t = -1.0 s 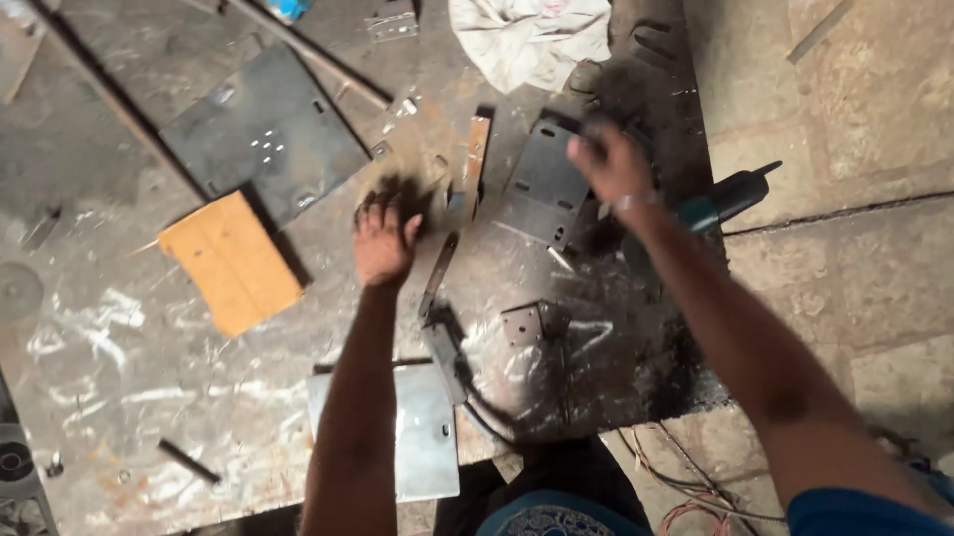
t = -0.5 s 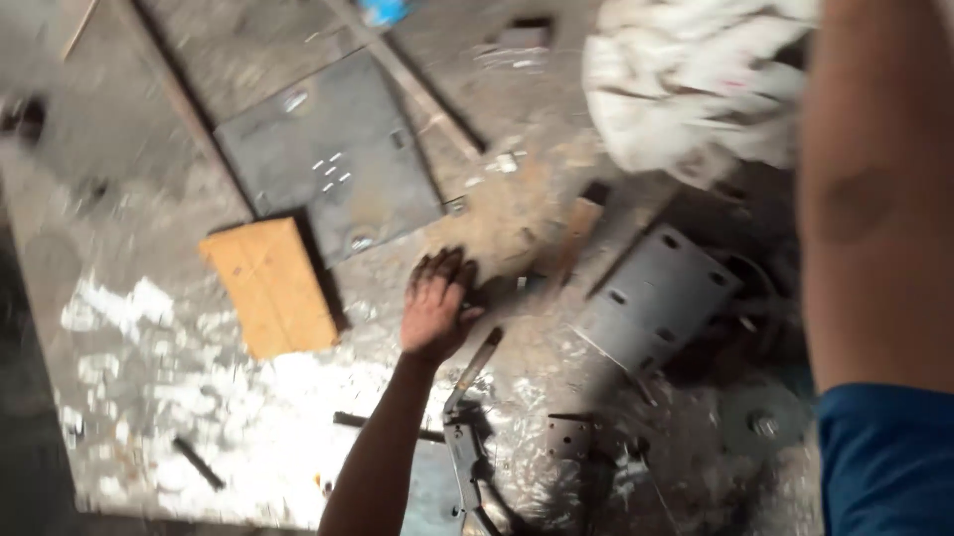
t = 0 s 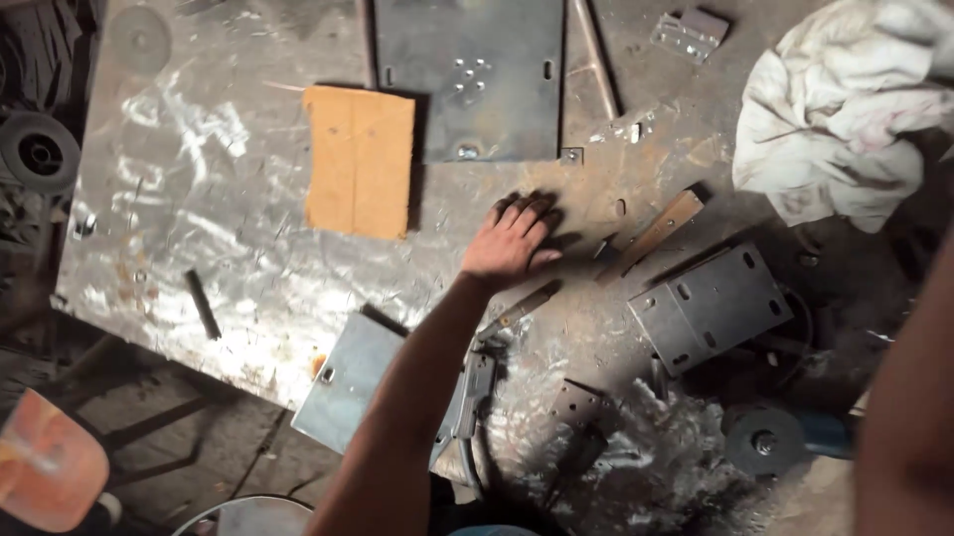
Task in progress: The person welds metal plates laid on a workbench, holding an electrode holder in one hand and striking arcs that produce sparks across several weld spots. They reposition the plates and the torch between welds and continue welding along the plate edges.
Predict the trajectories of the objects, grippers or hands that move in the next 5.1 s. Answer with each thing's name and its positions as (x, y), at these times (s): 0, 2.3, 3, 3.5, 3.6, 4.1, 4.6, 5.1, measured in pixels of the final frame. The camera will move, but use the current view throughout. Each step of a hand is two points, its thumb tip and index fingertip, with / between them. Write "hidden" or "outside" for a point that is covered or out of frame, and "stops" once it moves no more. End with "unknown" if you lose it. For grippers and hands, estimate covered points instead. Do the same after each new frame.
square steel plate with slots and holes: (362, 387) (362, 387) (424, 332) (444, 367) (450, 369) (384, 374) (392, 369) (399, 364)
welding torch: (479, 365) (479, 365) (479, 365) (517, 291) (522, 311) (369, 448) (309, 462) (308, 462)
blue tape measure: hidden (546, 319) (675, 319) (785, 319) stops
right hand: outside/(898, 166) (552, 319)/(561, 317) (683, 256)/(721, 244) (542, 292)/(568, 259) (567, 297)/(588, 268) (522, 384)/(534, 364) (461, 390)/(490, 379) (455, 392)/(484, 381)

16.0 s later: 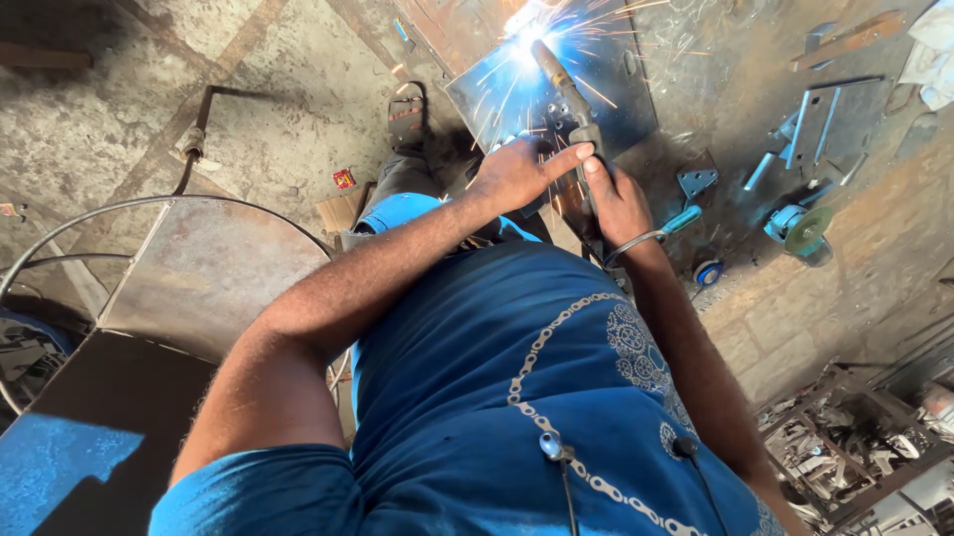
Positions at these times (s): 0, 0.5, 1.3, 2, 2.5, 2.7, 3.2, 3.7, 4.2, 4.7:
left hand: (586, 155)/(550, 170) (582, 154)/(554, 164) (581, 155)/(551, 160) (581, 150)/(549, 161) (595, 151)/(556, 156) (598, 151)/(560, 154) (599, 151)/(560, 170) (588, 152)/(558, 161) (586, 156)/(556, 169) (588, 154)/(561, 169)

